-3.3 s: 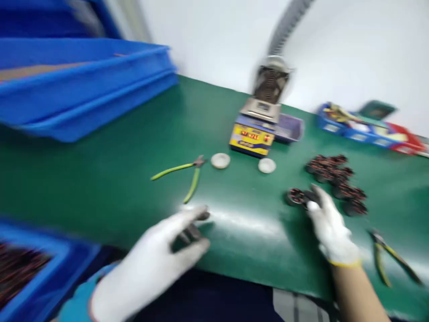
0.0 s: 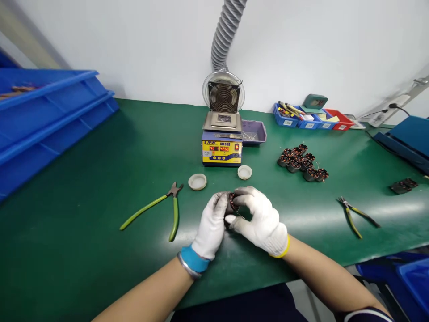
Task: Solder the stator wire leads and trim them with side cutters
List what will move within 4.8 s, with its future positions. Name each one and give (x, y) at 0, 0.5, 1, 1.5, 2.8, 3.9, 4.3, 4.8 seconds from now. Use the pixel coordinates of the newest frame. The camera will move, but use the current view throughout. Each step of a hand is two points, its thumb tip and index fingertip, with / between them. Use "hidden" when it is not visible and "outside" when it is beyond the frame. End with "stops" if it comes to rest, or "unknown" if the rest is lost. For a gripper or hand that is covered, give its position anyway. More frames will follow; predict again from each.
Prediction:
black stator with copper windings: (231, 204) (224, 201) (235, 210) (225, 206) (230, 211) (236, 213) (246, 202) (248, 203)
left hand: (227, 194)/(233, 197) (232, 194)/(227, 194) (240, 200)/(235, 202) (220, 191)/(233, 200) (215, 191)/(226, 195) (229, 195)/(240, 212) (225, 196)/(221, 212) (224, 199)/(223, 209)
right hand: (231, 219)/(235, 204) (245, 209)/(244, 198) (249, 205)/(243, 205) (243, 213)/(240, 204) (240, 202)/(233, 204) (245, 218)/(236, 196) (252, 208)/(245, 189) (250, 208)/(248, 191)

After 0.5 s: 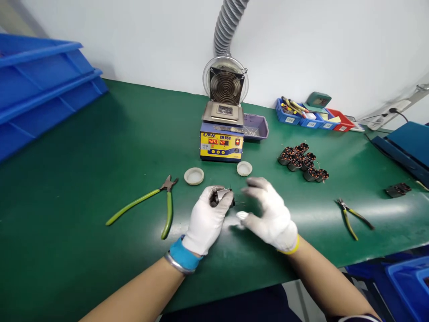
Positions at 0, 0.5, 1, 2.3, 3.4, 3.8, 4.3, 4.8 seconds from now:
black stator with copper windings: (222, 198) (234, 208) (223, 203) (229, 210) (234, 211) (246, 200) (248, 201) (263, 173)
left hand: (232, 192)/(226, 190) (240, 198)/(234, 199) (219, 187)/(233, 198) (214, 187)/(225, 192) (229, 192)/(239, 210) (225, 193)/(219, 211) (223, 196)/(222, 207) (231, 198)/(228, 207)
right hand: (246, 208)/(245, 197) (251, 205)/(245, 205) (243, 212)/(240, 203) (244, 202)/(236, 204) (245, 217)/(236, 194) (252, 207)/(247, 186) (251, 207)/(250, 189) (260, 183)/(263, 164)

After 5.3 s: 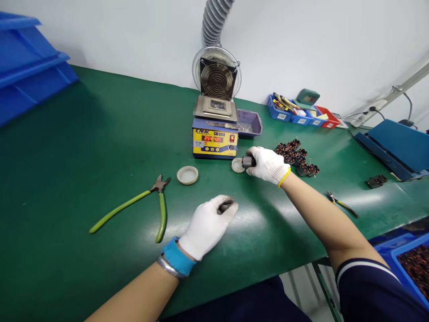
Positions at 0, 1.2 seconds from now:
black stator with copper windings: (249, 161) (212, 70)
right hand: (249, 169)/(248, 155) (221, 85)/(215, 84)

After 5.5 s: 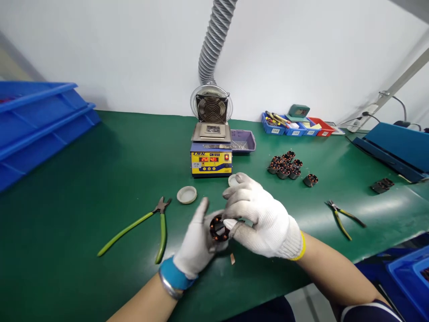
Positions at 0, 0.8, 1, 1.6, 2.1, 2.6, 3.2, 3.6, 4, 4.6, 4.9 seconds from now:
black stator with copper windings: (220, 228) (217, 215) (218, 217) (223, 218) (232, 212) (233, 208) (229, 216) (232, 212) (246, 184) (242, 172) (243, 170)
right hand: (231, 221)/(228, 222) (239, 196)/(240, 199) (263, 180)/(261, 182) (241, 203)/(237, 201) (238, 220)/(230, 197) (241, 215)/(231, 195) (236, 220)/(227, 203) (239, 219)/(230, 200) (248, 193)/(244, 175) (241, 182)/(239, 170) (243, 175)/(238, 168)

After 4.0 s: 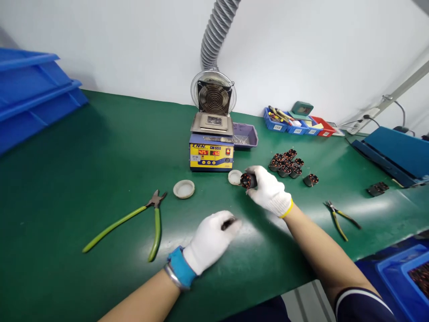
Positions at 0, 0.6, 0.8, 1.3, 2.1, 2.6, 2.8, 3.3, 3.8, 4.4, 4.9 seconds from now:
black stator with copper windings: (249, 181) (244, 168) (246, 166) (238, 115) (238, 152) (237, 177) (237, 194) (239, 219) (194, 228) (216, 191) (215, 108)
left hand: (237, 218)/(233, 228) (240, 227)/(242, 229) (240, 227)/(242, 229) (240, 227)/(243, 221) (240, 230)/(243, 221) (239, 221)/(240, 212) (225, 212)/(232, 199) (241, 216)/(238, 215) (198, 223)/(194, 221) (205, 198)/(215, 194) (237, 238)/(238, 211)
right hand: (250, 191)/(246, 172) (242, 178)/(241, 166) (245, 171)/(240, 163) (237, 119)/(231, 108) unknown

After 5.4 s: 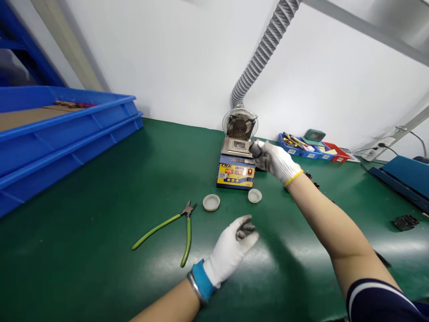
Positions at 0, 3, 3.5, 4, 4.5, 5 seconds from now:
black stator with copper windings: hidden (247, 255) (245, 247) (249, 233) (238, 228) (237, 225)
right hand: (257, 141)/(255, 148) (265, 245)/(261, 241) (275, 246)/(272, 242) (274, 234)/(269, 231) (267, 229)/(267, 232) (254, 241)/(251, 216)

